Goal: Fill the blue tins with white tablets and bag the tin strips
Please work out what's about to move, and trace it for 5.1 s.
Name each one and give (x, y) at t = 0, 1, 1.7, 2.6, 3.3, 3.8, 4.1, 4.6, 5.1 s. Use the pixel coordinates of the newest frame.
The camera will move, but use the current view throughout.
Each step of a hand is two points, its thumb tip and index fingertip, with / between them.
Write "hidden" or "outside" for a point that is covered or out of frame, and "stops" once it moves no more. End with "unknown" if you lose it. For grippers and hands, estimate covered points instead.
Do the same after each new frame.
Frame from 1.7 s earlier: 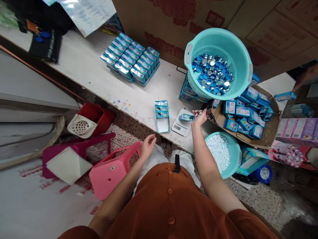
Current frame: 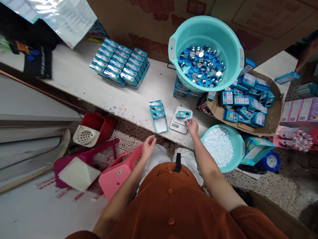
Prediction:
handful of white tablets: (189, 121) (194, 111) hidden hidden hidden hidden hidden hidden hidden
handful of white tablets: hidden hidden hidden (214, 146) (201, 117) (194, 111) stops
left hand: (155, 139)/(155, 137) (154, 142)/(154, 139) (153, 142)/(153, 139) (165, 138)/(164, 135) (161, 138)/(160, 136) (155, 141)/(154, 140) (154, 140)/(153, 138) stops
right hand: (186, 122)/(187, 121) (203, 107)/(196, 108) (203, 108)/(194, 110) (213, 144)/(212, 145) (207, 112)/(204, 114) (201, 104)/(197, 108) stops

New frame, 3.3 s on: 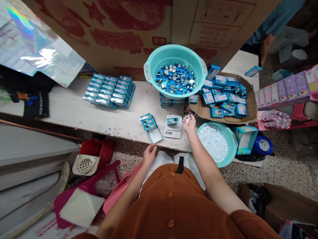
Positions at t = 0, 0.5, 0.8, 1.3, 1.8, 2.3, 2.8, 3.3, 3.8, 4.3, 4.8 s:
handful of white tablets: (187, 119) (180, 115) (179, 115) (182, 114) (180, 114) (179, 116) hidden hidden hidden hidden hidden
left hand: (156, 147)/(156, 145) (151, 151)/(151, 150) (150, 151)/(150, 149) (150, 150)/(150, 148) (150, 149)/(150, 148) (151, 150)/(151, 148) (150, 151)/(150, 149) (159, 131)/(161, 127) unknown
right hand: (191, 114)/(189, 116) (185, 108)/(182, 112) (183, 108)/(181, 112) (186, 109)/(183, 112) (185, 109)/(181, 111) (184, 110)/(179, 113) (183, 111)/(178, 114) (211, 133)/(206, 135) (219, 153)/(213, 153) (221, 153)/(214, 153) (208, 149)/(208, 149)

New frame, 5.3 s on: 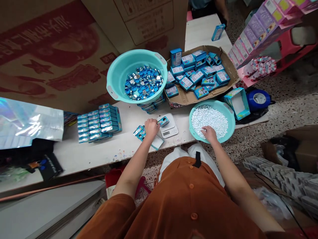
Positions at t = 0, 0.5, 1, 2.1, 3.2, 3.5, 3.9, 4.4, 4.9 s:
left hand: (158, 124)/(158, 124) (162, 121)/(161, 120) (160, 150)/(161, 149) (153, 159)/(155, 158) stops
right hand: (202, 131)/(201, 129) (205, 130)/(204, 129) (199, 123)/(200, 122) (162, 120)/(164, 119) (163, 119)/(165, 118) (165, 119)/(166, 118) stops

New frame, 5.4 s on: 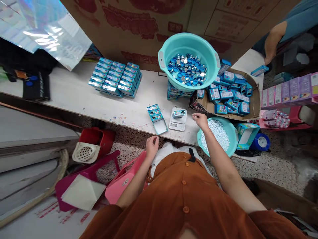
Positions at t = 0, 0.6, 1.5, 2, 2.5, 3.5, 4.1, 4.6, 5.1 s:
blue tin: (179, 114) (181, 114) (159, 121) stops
blue tin: (221, 110) (221, 110) (221, 110) (221, 110) (221, 110) (223, 109) (234, 117) (199, 136) (202, 135)
handful of white tablets: hidden hidden hidden hidden hidden hidden (210, 134) (215, 136) (216, 142)
left hand: (158, 138)/(159, 137) (179, 118)/(181, 114) (159, 131)/(162, 133) (162, 128)/(167, 125) (174, 126)/(177, 117) (220, 115)/(219, 106) (236, 124)/(229, 111) (200, 139)/(192, 131) (204, 140)/(207, 132)
right hand: (194, 117)/(192, 116) (210, 145)/(209, 145) (206, 141)/(204, 141) (210, 148)/(208, 147) (214, 142)/(212, 141) (214, 127)/(218, 126) (209, 132)/(207, 134) (216, 131)/(212, 133) (220, 133)/(218, 136)

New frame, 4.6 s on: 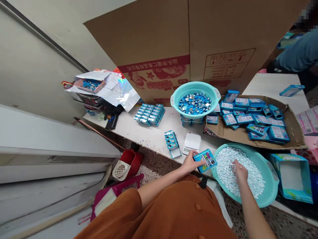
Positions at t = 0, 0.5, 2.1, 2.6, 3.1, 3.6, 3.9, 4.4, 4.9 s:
blue tin: (205, 161) (206, 159) (245, 170) (244, 168) (244, 168) (245, 169) (245, 169) (245, 170) (235, 162)
handful of white tablets: (234, 167) (231, 172) (271, 173) (268, 172) (267, 172) (266, 172) (265, 172) hidden hidden
left hand: (205, 163)/(198, 154) (208, 164)/(212, 156) (238, 172)/(248, 167) (239, 170)/(247, 164) unknown
right hand: (234, 159)/(232, 163) (235, 161)/(233, 165) (287, 168)/(272, 168) (287, 167)/(269, 163) unknown

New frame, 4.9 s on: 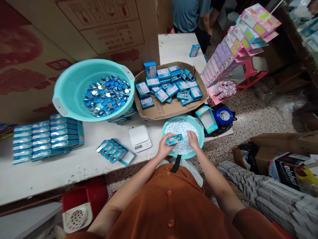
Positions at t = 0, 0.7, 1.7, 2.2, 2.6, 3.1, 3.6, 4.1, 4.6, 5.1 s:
blue tin: (174, 139) (167, 140) (182, 144) (182, 143) (182, 144) (184, 143) (187, 144) (183, 143) (167, 144) (163, 147)
handful of white tablets: hidden (179, 137) (192, 139) (191, 141) (192, 143) (192, 142) hidden hidden hidden hidden
left hand: (177, 143)/(175, 136) (169, 142)/(167, 136) (176, 147)/(182, 139) (178, 148)/(184, 140) (181, 149)/(184, 140) (183, 148)/(185, 140) (188, 148)/(189, 140) (186, 146)/(187, 139) (172, 148)/(167, 142) (166, 151)/(163, 145)
right hand: (188, 131)/(186, 131) (177, 134)/(178, 138) (199, 128)/(193, 134) (200, 130)/(194, 138) (202, 132)/(194, 138) (206, 133)/(193, 136) (209, 135)/(197, 136) (191, 140)/(184, 135) (180, 136)/(181, 133) (179, 132)/(180, 138)

